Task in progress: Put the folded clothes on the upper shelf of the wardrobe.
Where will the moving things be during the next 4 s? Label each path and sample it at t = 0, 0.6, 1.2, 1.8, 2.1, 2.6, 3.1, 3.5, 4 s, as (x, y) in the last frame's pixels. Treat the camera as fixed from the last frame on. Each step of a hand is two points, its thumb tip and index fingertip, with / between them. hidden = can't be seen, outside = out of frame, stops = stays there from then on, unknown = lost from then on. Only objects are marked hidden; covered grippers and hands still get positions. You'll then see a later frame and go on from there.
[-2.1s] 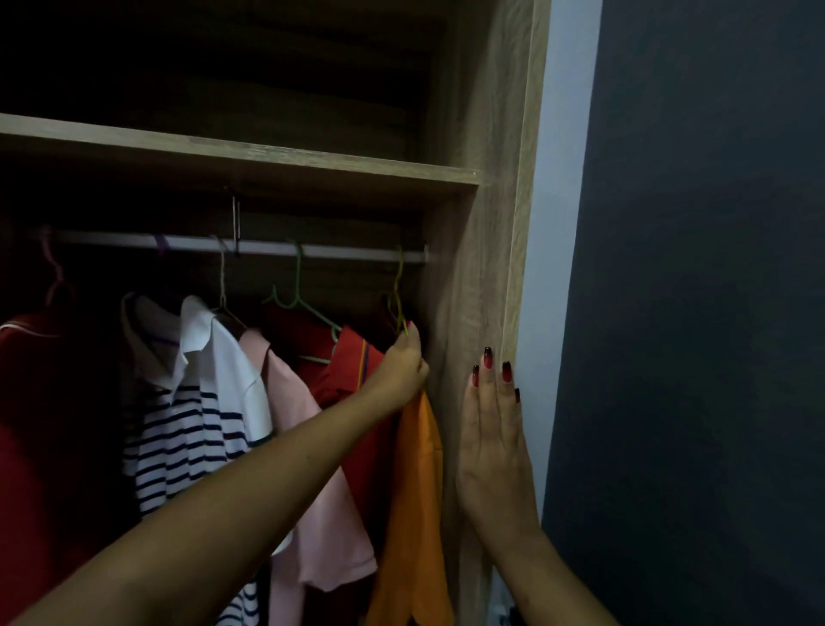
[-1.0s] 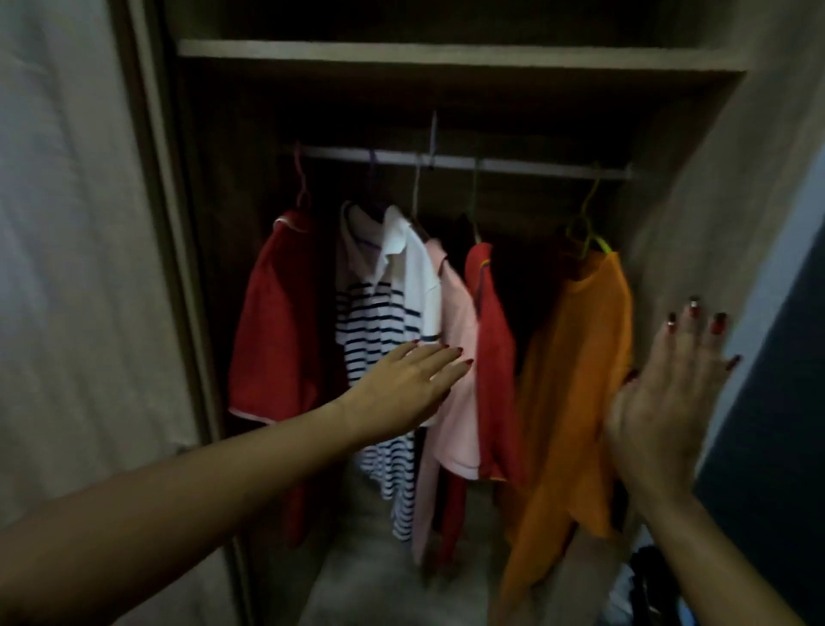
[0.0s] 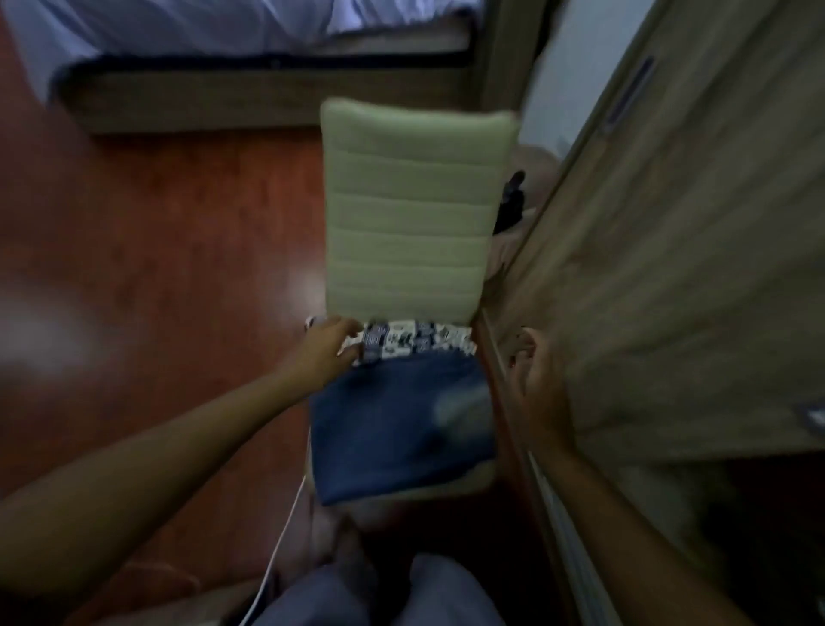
blue jeans: (401, 426) (395, 422) (401, 423) (429, 413) (385, 425) (382, 429) (387, 439) (393, 437) (394, 436)
left hand: (349, 351)/(350, 340) (388, 434)/(380, 409) (414, 440)/(391, 405) (351, 382)/(372, 390) (302, 385)/(342, 402) (327, 434)/(324, 427) (328, 431)/(320, 428) (338, 422)/(324, 412) (335, 382)/(328, 384)
right hand: (512, 364)/(515, 339) (486, 412)/(487, 417) (503, 430)/(491, 428) (474, 408)/(494, 391) (410, 465)/(386, 444) (421, 452)/(427, 432) (443, 422)/(458, 431) (450, 421)/(463, 434) (450, 343)/(461, 349)

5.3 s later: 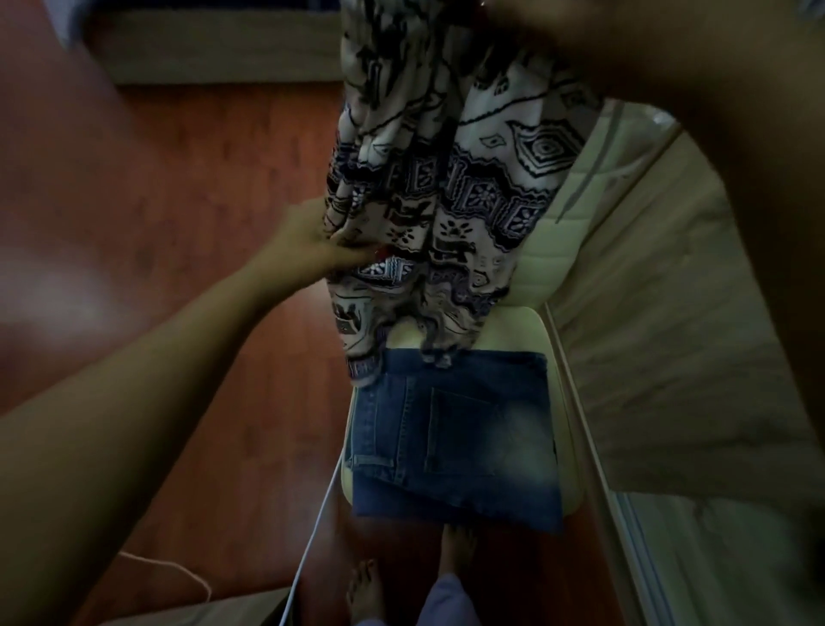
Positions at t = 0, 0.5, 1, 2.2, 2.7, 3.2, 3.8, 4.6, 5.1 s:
blue jeans: (454, 436) (454, 436) (454, 436) (454, 436) (454, 436) (454, 436) (467, 434) outside hidden
black and white patterned pants: hidden hidden (522, 414) (453, 414) (459, 441) (453, 427) (455, 427) (784, 378) hidden

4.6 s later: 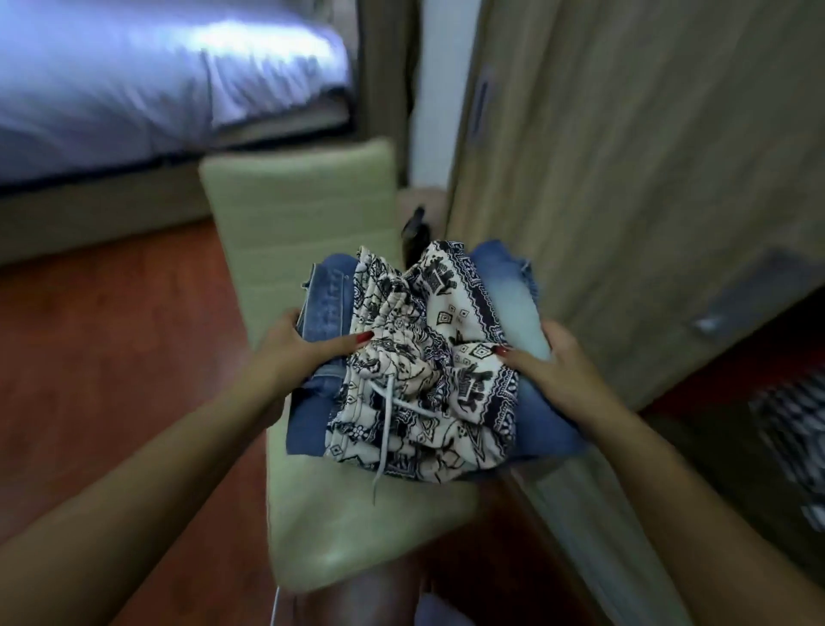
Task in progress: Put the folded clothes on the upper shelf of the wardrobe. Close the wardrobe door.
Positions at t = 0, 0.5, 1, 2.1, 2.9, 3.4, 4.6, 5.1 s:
wooden sliding wardrobe door: (632, 181) (632, 181) (632, 181) (632, 181) (632, 181) outside outside hidden

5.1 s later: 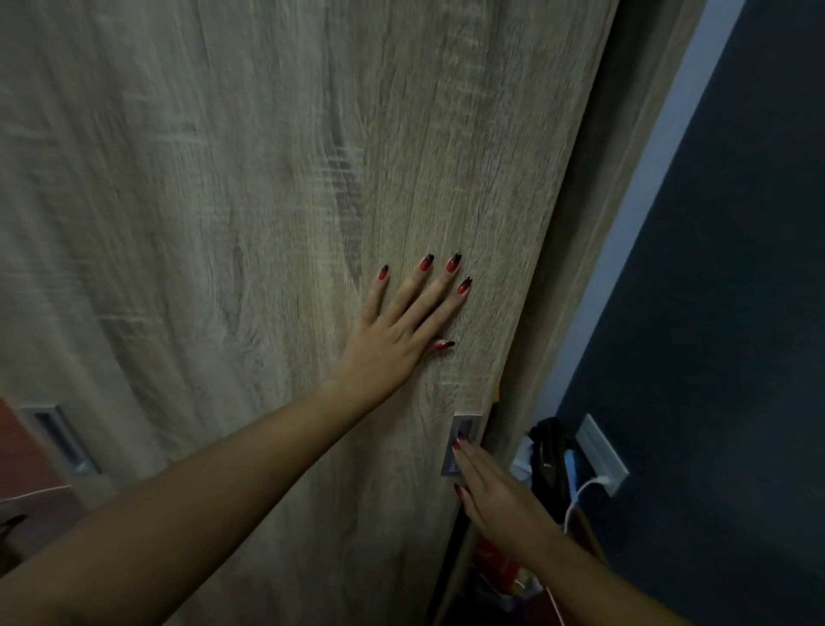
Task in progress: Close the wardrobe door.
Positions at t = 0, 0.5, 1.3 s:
wooden sliding wardrobe door: (297, 271) (322, 280) (211, 81)
left hand: (451, 333)/(458, 278) (477, 338)/(487, 284) (288, 226)/(281, 157)
right hand: (459, 481)/(450, 457) (482, 488)/(476, 454) (385, 256)/(416, 226)

